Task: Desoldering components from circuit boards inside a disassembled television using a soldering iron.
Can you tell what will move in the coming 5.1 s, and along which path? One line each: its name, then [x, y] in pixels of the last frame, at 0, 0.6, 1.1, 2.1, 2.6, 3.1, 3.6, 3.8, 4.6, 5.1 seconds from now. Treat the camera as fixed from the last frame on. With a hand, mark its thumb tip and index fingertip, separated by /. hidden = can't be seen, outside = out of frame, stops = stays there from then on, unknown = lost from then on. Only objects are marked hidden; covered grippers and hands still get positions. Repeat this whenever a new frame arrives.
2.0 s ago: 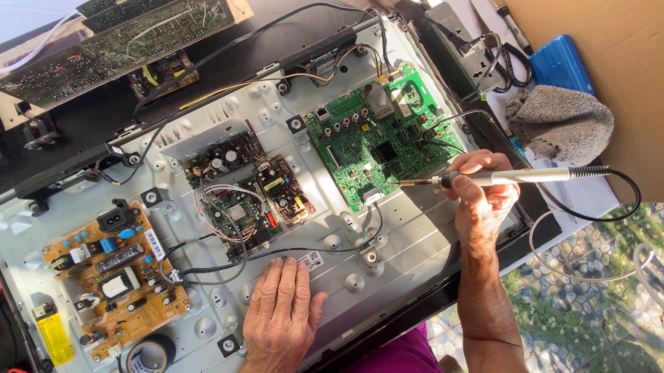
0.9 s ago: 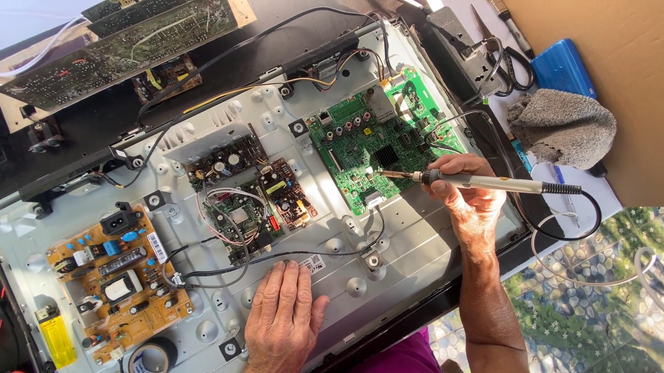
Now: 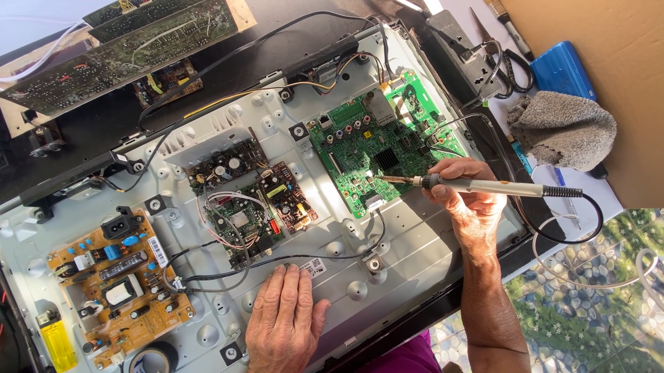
soldering iron with white and grey handle: [483, 186] [490, 184] [491, 182] [492, 189] [502, 189] [631, 185] [472, 200] [476, 177] [460, 196] [464, 196]
right hand: [437, 187]/[448, 176] [443, 183]/[454, 176] [446, 179]/[453, 175] [445, 184]/[455, 177] [458, 185]/[464, 177] [593, 187]/[610, 170] [413, 213]/[427, 194] [431, 196]/[424, 176] [404, 206]/[407, 192] [406, 205]/[411, 191]

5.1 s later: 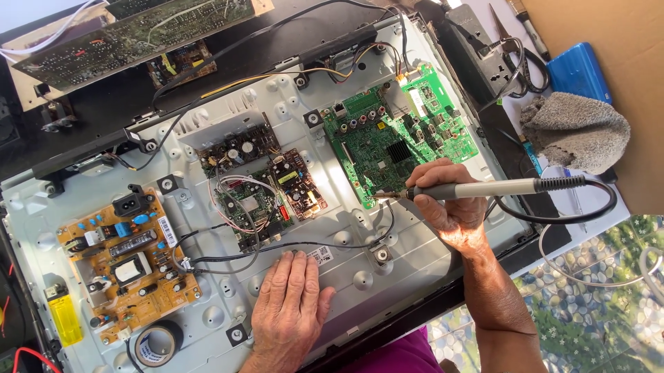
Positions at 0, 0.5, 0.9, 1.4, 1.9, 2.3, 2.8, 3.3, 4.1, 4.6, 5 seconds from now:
soldering iron with white and grey handle: [477, 190] [478, 188] [477, 185] [480, 202] [479, 204] [478, 213] [480, 208] [485, 228] [476, 211] [483, 204] [481, 205]
right hand: [418, 197]/[424, 183] [419, 196]/[424, 184] [418, 194]/[424, 181] [419, 202]/[427, 191] [418, 203]/[425, 192] [415, 209]/[422, 197] [417, 205]/[425, 195] [423, 214]/[436, 203] [414, 204]/[421, 194] [424, 200]/[429, 192] [420, 201]/[427, 192]

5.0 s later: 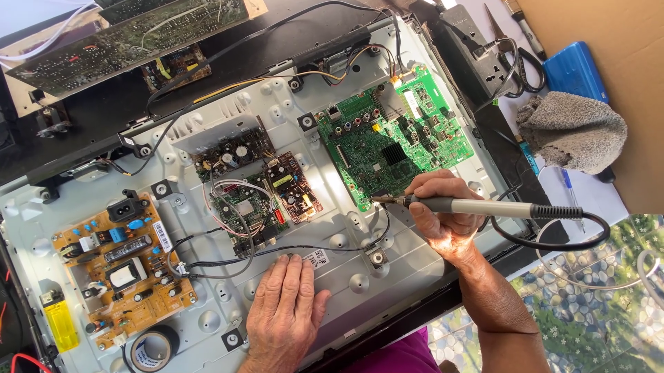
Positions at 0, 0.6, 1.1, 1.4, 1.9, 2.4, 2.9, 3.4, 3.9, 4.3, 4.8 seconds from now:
soldering iron with white and grey handle: [475, 207] [486, 199] [493, 195] [486, 183] [481, 184] [480, 189] [491, 175] [497, 173] [491, 175] [490, 178] [486, 174]
right hand: [414, 204]/[421, 194] [427, 195]/[433, 186] [435, 189]/[441, 181] [428, 184]/[434, 175] [424, 186]/[429, 176] [421, 188]/[427, 178] [434, 175]/[439, 169] [441, 171]/[444, 166] [433, 176]/[440, 168] [432, 177]/[439, 169] [429, 176]/[434, 169]

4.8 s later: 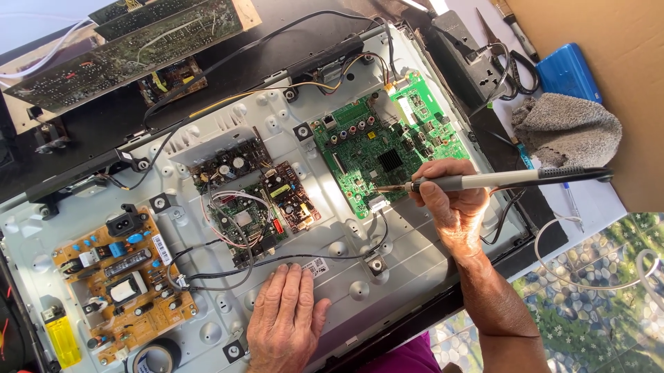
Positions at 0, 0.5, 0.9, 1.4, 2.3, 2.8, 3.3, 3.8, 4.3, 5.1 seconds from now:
soldering iron with white and grey handle: [481, 180] [482, 179] [488, 175] [474, 150] [472, 148] [468, 151] [467, 153] [462, 156] [454, 161] [455, 161]
right hand: [425, 184]/[430, 177] [427, 181]/[432, 173] [434, 176]/[436, 169] [424, 159]/[420, 155] [419, 158]/[417, 151] [415, 161]/[413, 153] [413, 163]/[413, 154] [408, 167]/[410, 155] [400, 174]/[402, 159] [402, 173]/[403, 160]

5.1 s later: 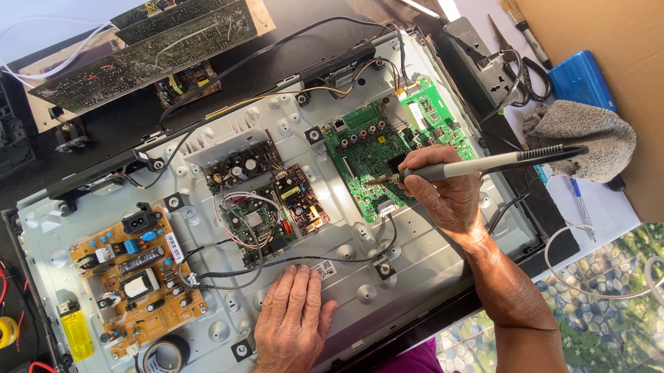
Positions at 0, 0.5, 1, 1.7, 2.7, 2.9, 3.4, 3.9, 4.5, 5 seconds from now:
soldering iron with white and grey handle: [465, 167] [466, 167] [466, 169] [470, 164] [469, 159] [466, 147] [459, 129] [479, 131] [473, 134] [473, 134]
right hand: [411, 178]/[412, 166] [412, 178]/[413, 166] [413, 179]/[414, 168] [417, 172]/[420, 161] [415, 170]/[416, 158] [413, 161]/[412, 150] [408, 144]/[404, 142] [429, 143]/[424, 138] [423, 148]/[420, 143] [423, 148]/[421, 141]

